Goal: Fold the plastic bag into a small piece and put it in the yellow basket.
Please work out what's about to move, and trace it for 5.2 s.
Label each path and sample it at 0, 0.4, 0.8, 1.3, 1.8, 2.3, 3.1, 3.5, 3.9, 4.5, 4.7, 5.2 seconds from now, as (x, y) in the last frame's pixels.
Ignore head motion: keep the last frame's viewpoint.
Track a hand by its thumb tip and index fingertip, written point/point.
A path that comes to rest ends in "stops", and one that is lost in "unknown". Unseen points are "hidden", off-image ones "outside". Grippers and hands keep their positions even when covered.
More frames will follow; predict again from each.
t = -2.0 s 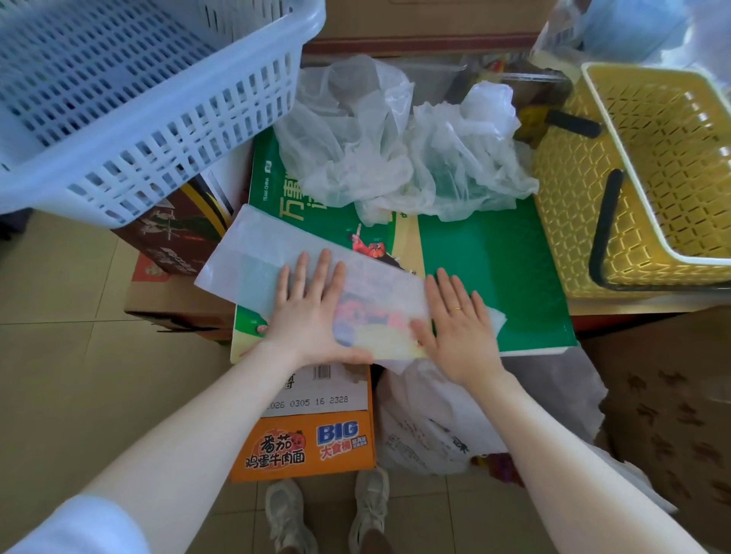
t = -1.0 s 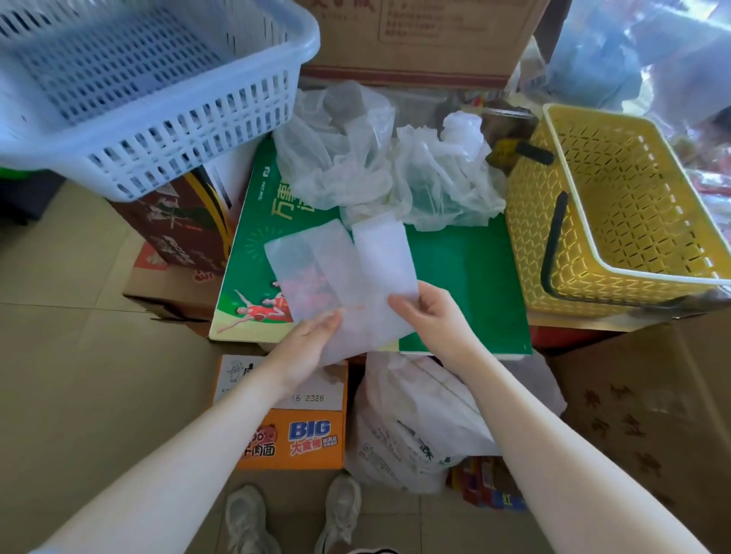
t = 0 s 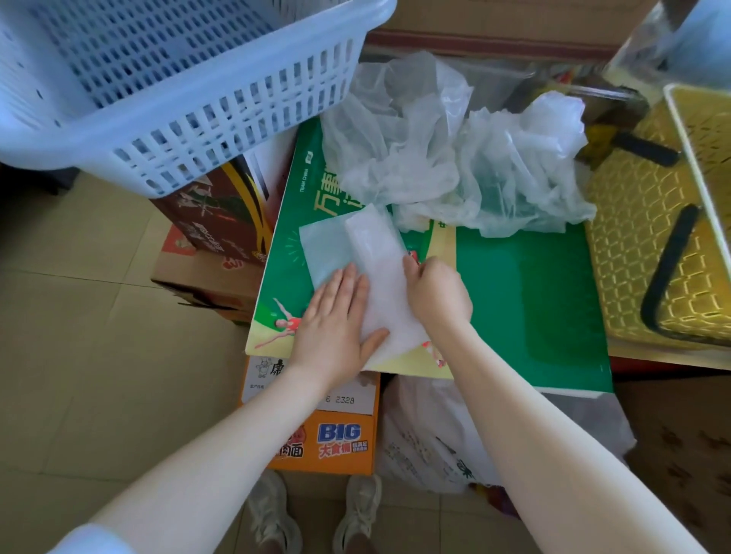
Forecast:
flat translucent white plastic bag: (365, 283) (366, 282) (366, 287) (362, 287) (361, 285) (369, 289) (371, 283) (393, 315) (395, 312) (389, 318) (389, 320) (402, 330)
left hand: (384, 325)/(358, 279) (382, 294)/(362, 272) (377, 281)/(396, 245) (392, 272)/(378, 227) (372, 352)/(344, 277) (367, 354)/(341, 273) (362, 367)/(349, 328) (339, 319)/(335, 332) (347, 289)/(337, 284) (384, 350)/(373, 274) (385, 354)/(375, 274) (385, 328)/(380, 275)
right hand: (411, 253)/(418, 277) (424, 299)/(426, 312) (422, 290)/(426, 309) (411, 321)/(403, 287) (382, 309)/(393, 275) (366, 253)/(380, 217) (417, 328)/(409, 321) (439, 311)/(447, 335) (455, 291)/(454, 302) (427, 303)/(423, 274) (382, 319)/(394, 289) (407, 328)/(427, 269)

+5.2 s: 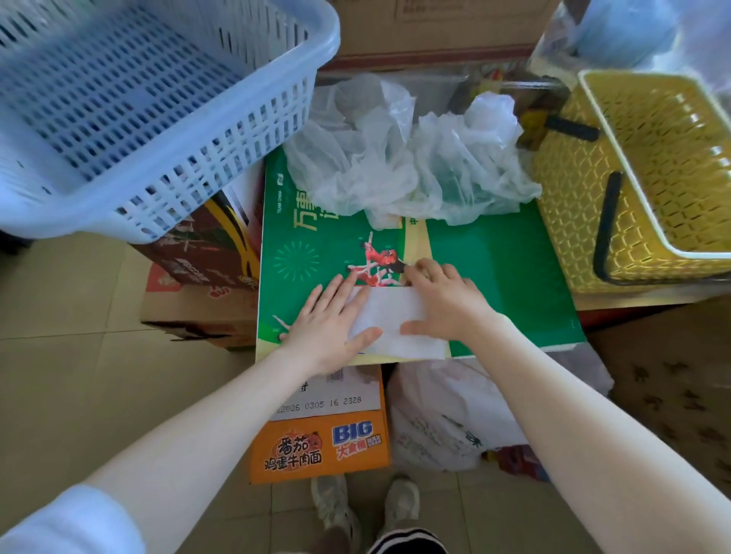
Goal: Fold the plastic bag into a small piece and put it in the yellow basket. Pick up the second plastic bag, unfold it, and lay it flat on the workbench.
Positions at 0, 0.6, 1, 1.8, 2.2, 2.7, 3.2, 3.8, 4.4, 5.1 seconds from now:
flat translucent white plastic bag: (394, 323) (412, 313) (678, 169) (658, 225) stops
white plastic bag with handles: (495, 140) (495, 140) (495, 140) (495, 140) (491, 170) (588, 225) (596, 233) (647, 277) (516, 336) (567, 375)
crumpled clear plastic bag: (451, 171) (451, 171) (451, 171) (451, 171) (451, 171) (495, 189) (458, 211) (478, 171) stops
left hand: (380, 323)/(366, 276) (415, 323)/(393, 285) (571, 245)/(560, 238) (521, 200)/(515, 197) (425, 204)/(426, 201) (517, 209)/(506, 151) (442, 109)/(448, 119) (636, 274)/(631, 245) (517, 266)/(502, 296) (487, 381)/(428, 405)
right hand: (399, 320)/(407, 264) (437, 334)/(449, 320) outside (589, 114)/(578, 93) (506, 216)/(495, 195) (572, 165)/(571, 174) (631, 159)/(620, 170) (712, 153)/(693, 180) (574, 296)/(569, 287) (662, 271)/(651, 285)

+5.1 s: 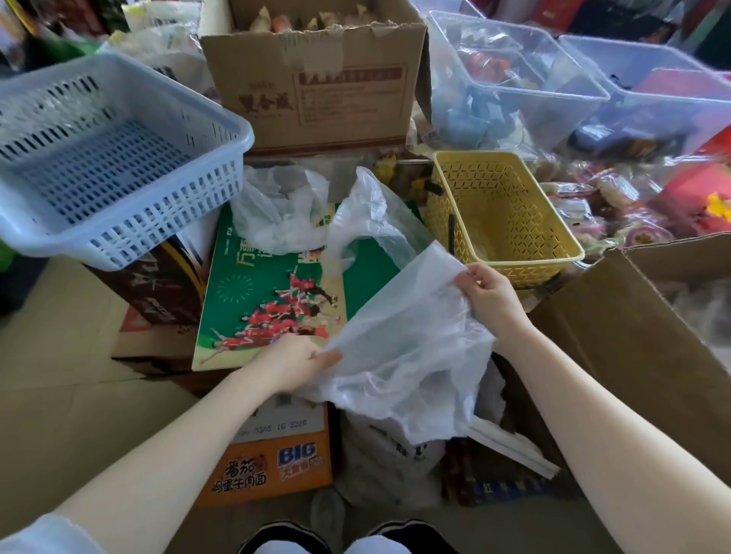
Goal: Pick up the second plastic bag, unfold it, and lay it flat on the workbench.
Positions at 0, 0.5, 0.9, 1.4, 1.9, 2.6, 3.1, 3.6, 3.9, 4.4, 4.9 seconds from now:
white plastic bag with handles: (409, 348) (445, 418) (424, 411) (402, 397) (373, 375) (356, 368) (333, 338) (328, 352) (327, 369) (348, 369) (342, 419)
left hand: (349, 354)/(312, 379) (398, 321)/(392, 335) (332, 348)/(333, 363) (388, 314)/(388, 335) (305, 300)/(316, 321) (343, 301)/(332, 310) (328, 246)/(308, 270) (269, 249)/(257, 274) (289, 288)/(277, 264) (353, 303)/(345, 310) (329, 372)/(317, 381)
right hand: (456, 270)/(448, 279) (441, 366)/(431, 342) (445, 322)/(445, 325) (421, 344)/(416, 318) (444, 322)/(451, 308) (360, 262)/(367, 267) (349, 294)/(362, 278) (369, 331)/(388, 336) (377, 312)/(398, 324) (400, 344)/(424, 344) (453, 335)/(463, 345)

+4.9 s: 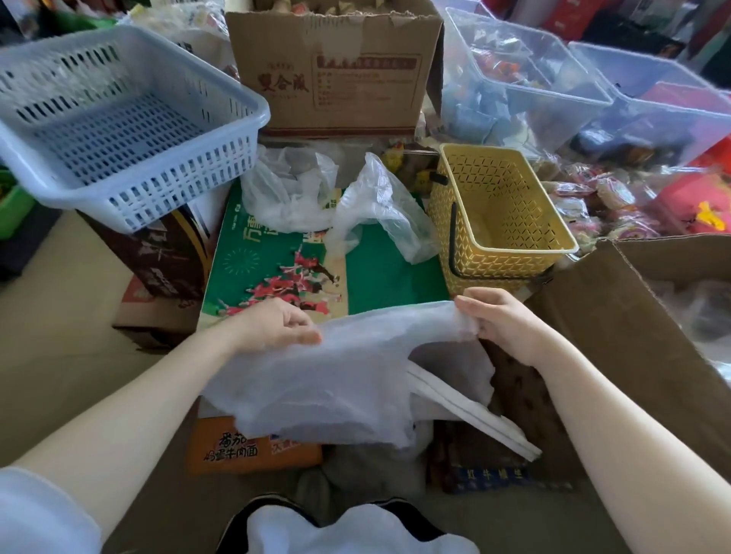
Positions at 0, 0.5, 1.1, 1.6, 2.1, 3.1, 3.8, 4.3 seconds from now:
white plastic bag with handles: (343, 375) (420, 437) (404, 412) (370, 348) (334, 315) (370, 315) (371, 318) (364, 324)
left hand: (332, 335)/(319, 346) (393, 398)/(393, 410) (385, 385)/(353, 395) (368, 327)/(332, 331) (338, 276)/(333, 269) (376, 276)/(373, 280) (386, 254)/(377, 262) (396, 299)/(393, 274)
right hand: (451, 305)/(459, 318) (483, 374)/(497, 377) (520, 305)/(525, 284) (475, 263)/(487, 233) (407, 262)/(405, 253) (420, 249)/(410, 240) (417, 232)/(432, 223) (439, 224)/(438, 226)

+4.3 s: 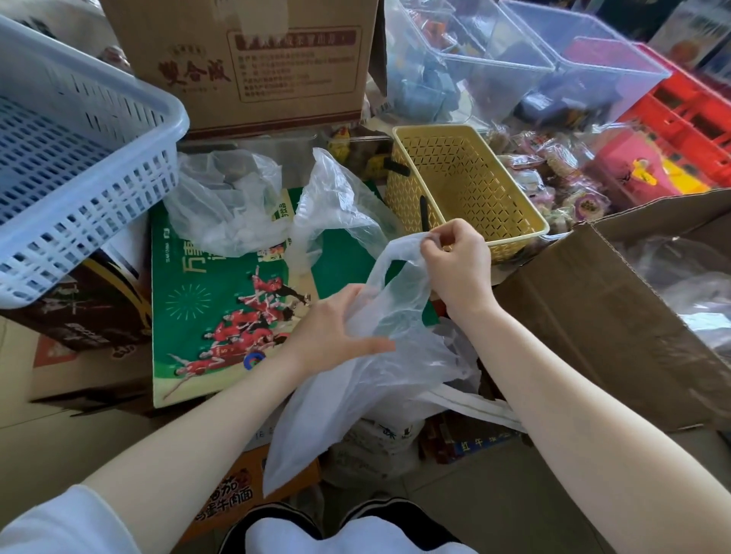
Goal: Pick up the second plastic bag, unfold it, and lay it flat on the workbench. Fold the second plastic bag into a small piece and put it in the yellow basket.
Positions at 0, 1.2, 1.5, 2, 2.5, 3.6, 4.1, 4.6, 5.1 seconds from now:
white plastic bag with handles: (365, 366) (331, 354) (319, 316) (296, 251) (269, 256) (259, 271) (287, 265) (259, 265) (263, 276)
left hand: (399, 335)/(383, 298) (328, 295)/(323, 326) (309, 225)/(325, 242) (234, 250)/(184, 229) (227, 293)/(225, 293) (278, 320)/(273, 301) (218, 338)/(243, 318) (234, 332)/(215, 286) (189, 340)/(173, 346)
right hand: (426, 235)/(425, 239) (425, 214)/(417, 247) (378, 310)/(376, 298) (362, 247)/(351, 256) (294, 307)/(308, 251) (371, 263)/(381, 255) (433, 277)/(429, 256) (298, 304)/(302, 299) (289, 346)/(276, 327)

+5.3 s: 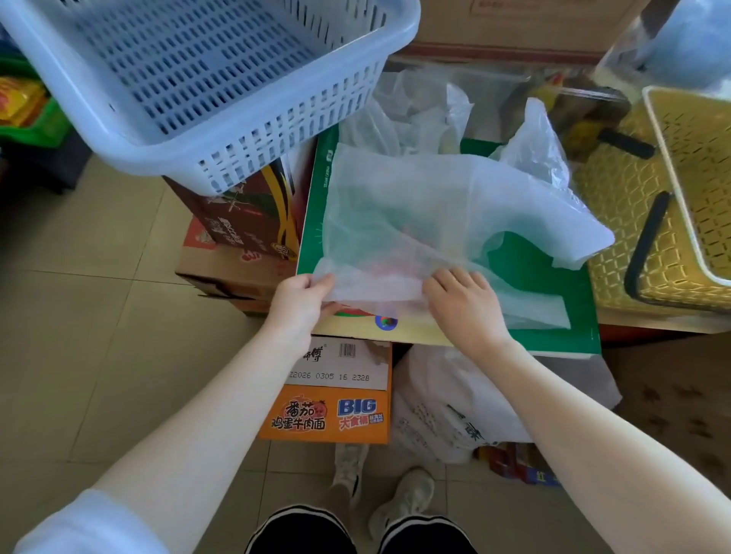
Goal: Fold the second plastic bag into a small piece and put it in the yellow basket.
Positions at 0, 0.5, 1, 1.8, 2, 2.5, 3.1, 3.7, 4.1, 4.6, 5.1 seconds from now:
white plastic bag with handles: (423, 234) (418, 248) (419, 237) (417, 262) (413, 270) (412, 324) (410, 322) (427, 314) (463, 311) (447, 319) (454, 315)
left hand: (330, 277)/(336, 280) (321, 283)/(331, 281) (325, 265)/(347, 255) (466, 330)/(455, 330) (451, 338)/(433, 341) (431, 384)/(429, 383) (339, 275)/(317, 252) (364, 254)/(354, 259) (467, 225)/(472, 156) (459, 274)/(437, 267) (447, 253)/(421, 261)
right hand: (443, 301)/(435, 297) (422, 349)/(406, 334) (411, 328)/(406, 313) (517, 356)/(510, 344) (576, 390)/(569, 377) (495, 283)/(498, 249) (472, 297)/(481, 280) (460, 278)/(481, 282) (496, 231)/(507, 251) (541, 305)/(563, 312) (529, 301)/(543, 277)

